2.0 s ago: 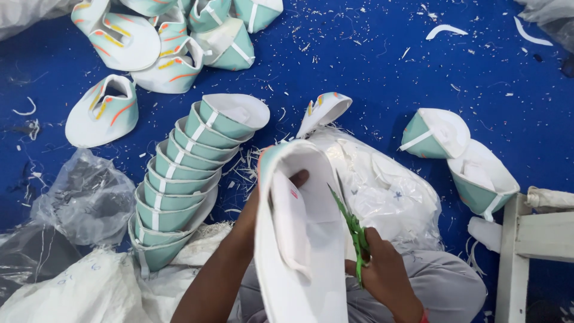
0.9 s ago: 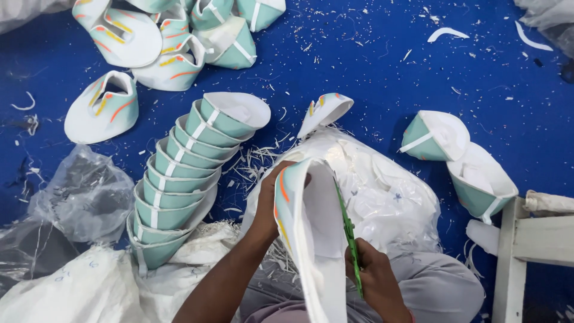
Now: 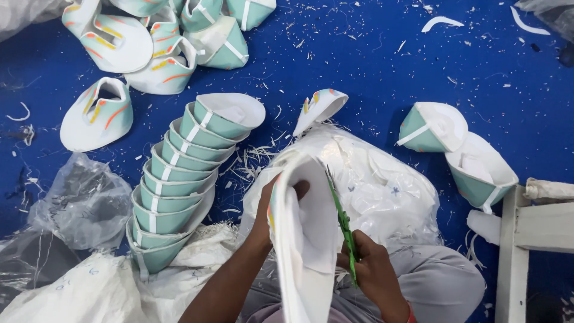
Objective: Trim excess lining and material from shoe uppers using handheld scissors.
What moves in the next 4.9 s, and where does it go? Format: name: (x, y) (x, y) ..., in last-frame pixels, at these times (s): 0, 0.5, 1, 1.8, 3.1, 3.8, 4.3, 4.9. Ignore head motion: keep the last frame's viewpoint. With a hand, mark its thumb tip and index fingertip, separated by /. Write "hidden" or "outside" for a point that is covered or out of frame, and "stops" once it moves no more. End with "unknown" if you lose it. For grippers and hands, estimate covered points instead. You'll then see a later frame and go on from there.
green-handled scissors: (344, 223) (353, 221) (366, 219) (493, 249) (397, 213) (428, 190) (434, 184) (363, 199)
mint and white shoe upper: (303, 229) (257, 202) (281, 207) (442, 203) hidden hidden hidden hidden
mint and white shoe upper: (319, 109) (319, 109) (319, 109) (319, 109) (336, 119) (413, 140) (382, 183) (341, 148)
left hand: (291, 187)/(300, 179) (324, 224)/(331, 216) (333, 265)/(344, 255) (366, 269)/(362, 248) (316, 127)/(308, 130) (340, 194)/(347, 172) (340, 232)/(335, 204) (298, 189)/(286, 168)
right hand: (334, 261)/(348, 257) (336, 252)/(358, 251) (349, 250)/(366, 241) (436, 256)/(430, 244) (380, 228)/(377, 233) (403, 201)/(410, 197) (396, 212)/(403, 206) (360, 218)/(385, 216)

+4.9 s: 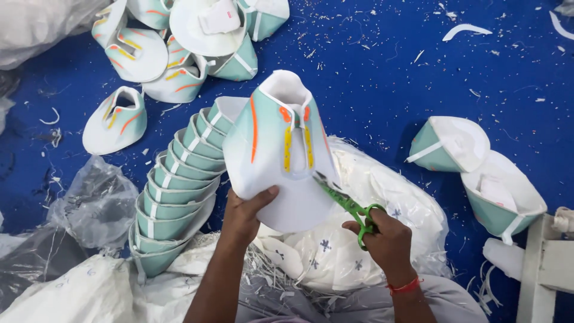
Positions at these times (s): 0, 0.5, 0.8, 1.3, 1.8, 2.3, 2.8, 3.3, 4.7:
green-handled scissors: (349, 205) (350, 201) (347, 203) (345, 202) (333, 200) (336, 202) (417, 211) (406, 224) (392, 214)
mint and white shoe upper: (283, 153) (284, 151) (285, 151) (286, 148) (287, 145) (287, 136) (342, 206) (331, 220) (299, 170)
left hand: (275, 191)/(268, 169) (278, 189)/(274, 170) (279, 191)/(276, 172) (283, 192)/(282, 178) (304, 196)/(306, 188) (306, 194)/(302, 175) (315, 240)/(321, 212) (295, 203)/(291, 188) (278, 182)/(285, 169)
right hand: (345, 225)/(371, 225) (346, 220)/(373, 225) (345, 221)/(371, 224) (344, 219)/(366, 224) (325, 230)/(351, 226) (324, 228)/(339, 227) (389, 232)/(376, 206) (366, 248)/(369, 238) (372, 240)/(373, 241)

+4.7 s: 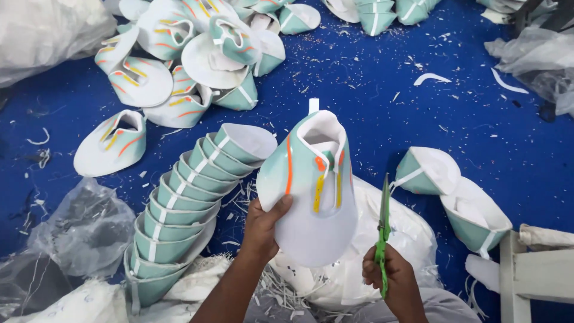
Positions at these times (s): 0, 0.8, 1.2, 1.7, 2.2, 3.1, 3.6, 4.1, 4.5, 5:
green-handled scissors: (383, 233) (355, 224) (345, 224) (347, 239) (347, 228) (403, 216) (460, 212) (408, 220) (414, 197) (388, 210)
mint and white shoe upper: (311, 187) (319, 252) (319, 252) (319, 252) (319, 252) (343, 234) (378, 199) (327, 194) (339, 206) (327, 163)
left hand: (287, 201)/(292, 191) (300, 214)/(290, 195) (335, 212)/(324, 206) (325, 222)/(317, 218) (303, 181)/(311, 178) (333, 215)/(309, 176) (318, 212)/(309, 187) (328, 195)/(329, 195) (309, 181)/(317, 178) (302, 195)/(301, 190)
right hand: (368, 259)/(368, 261) (345, 248)/(369, 248) (364, 244)/(369, 225) (368, 250)/(371, 234) (373, 256)/(375, 236) (377, 245)/(368, 232) (404, 227)/(402, 200) (370, 244)/(371, 240) (374, 220)/(371, 201) (368, 217)/(373, 213)

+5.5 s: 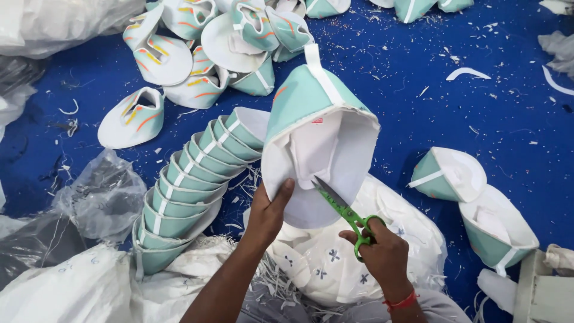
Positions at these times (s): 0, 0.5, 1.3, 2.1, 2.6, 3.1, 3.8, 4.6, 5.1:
green-handled scissors: (350, 215) (344, 217) (411, 217) (372, 204) (325, 235) (326, 226) (328, 229) (331, 223) (335, 224)
mint and white shoe upper: (318, 148) (326, 152) (341, 208) (282, 253) (248, 242) (271, 247) (277, 247) (282, 242) (287, 238)
left hand: (290, 182)/(291, 172) (295, 188)/(297, 179) (306, 218)/(307, 211) (303, 214)/(306, 204) (261, 215)/(265, 206) (245, 215)/(250, 206) (281, 188)/(286, 181) (282, 194)/(288, 190) (301, 201)/(302, 200)
right hand: (341, 235)/(366, 234) (336, 238)/(357, 241) (372, 219)/(389, 216) (347, 225)/(349, 225) (320, 276)/(323, 254) (323, 254)/(335, 249) (318, 261)/(332, 243) (328, 249)/(337, 248) (335, 248)/(338, 252)

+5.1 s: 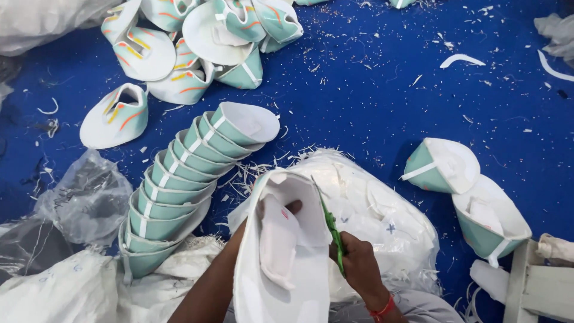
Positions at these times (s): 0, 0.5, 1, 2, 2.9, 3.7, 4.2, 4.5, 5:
green-handled scissors: (333, 226) (328, 227) (334, 225) (364, 205) (318, 230) (325, 229) (326, 221) (327, 219) (329, 217)
mint and white shoe upper: (283, 244) (279, 249) (291, 247) (334, 253) (284, 225) (286, 222) (283, 223) (283, 224) (293, 238)
left hand: (297, 206)/(298, 204) (284, 199)/(285, 194) (289, 201)/(289, 181) (317, 220)/(317, 202) (256, 181)/(255, 174) (260, 189)/(267, 180) (280, 206)/(278, 192) (282, 207)/(284, 194) (296, 209)/(301, 201)
right hand: (333, 251)/(337, 255) (315, 260)/(335, 246) (323, 252)/(345, 242) (339, 238)/(333, 227) (315, 263)/(333, 251) (328, 256)/(340, 251) (320, 252)/(333, 255) (319, 249)/(335, 250) (322, 246)/(339, 249)

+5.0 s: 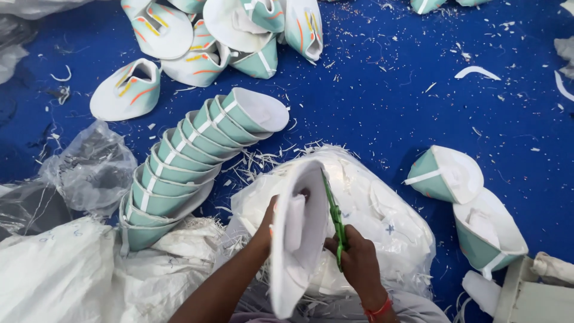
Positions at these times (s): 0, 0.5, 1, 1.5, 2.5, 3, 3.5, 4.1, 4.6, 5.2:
green-handled scissors: (335, 215) (333, 220) (340, 213) (357, 212) (396, 226) (419, 223) (405, 231) (476, 185) (478, 179) (525, 208)
mint and white shoe upper: (298, 231) (262, 192) (262, 181) (275, 177) (340, 238) (359, 200) (343, 61) hidden hidden hidden
mint and white shoe upper: (445, 175) (445, 175) (445, 175) (445, 175) (445, 175) (445, 175) (445, 175) (455, 170) (445, 162) (393, 180)
mint and white shoe upper: (489, 231) (489, 231) (489, 231) (489, 231) (489, 231) (489, 231) (489, 231) (489, 231) (517, 238) hidden
left hand: (304, 203)/(310, 196) (301, 206)/(306, 198) (277, 235)/(280, 226) (269, 238)/(272, 228) (309, 201)/(309, 189) (329, 251)/(335, 225) (305, 120)/(316, 118) (262, 164)/(262, 156) (260, 195)/(259, 188) (354, 205)/(354, 183)
right hand: (326, 242)/(342, 248) (318, 251)/(333, 251) (328, 241)/(334, 245) (335, 238)/(341, 234) (362, 251)/(361, 235) (381, 238)/(381, 226) (378, 234)/(373, 232) (465, 198)/(480, 199) (456, 183)/(466, 190) (473, 220)/(478, 222)

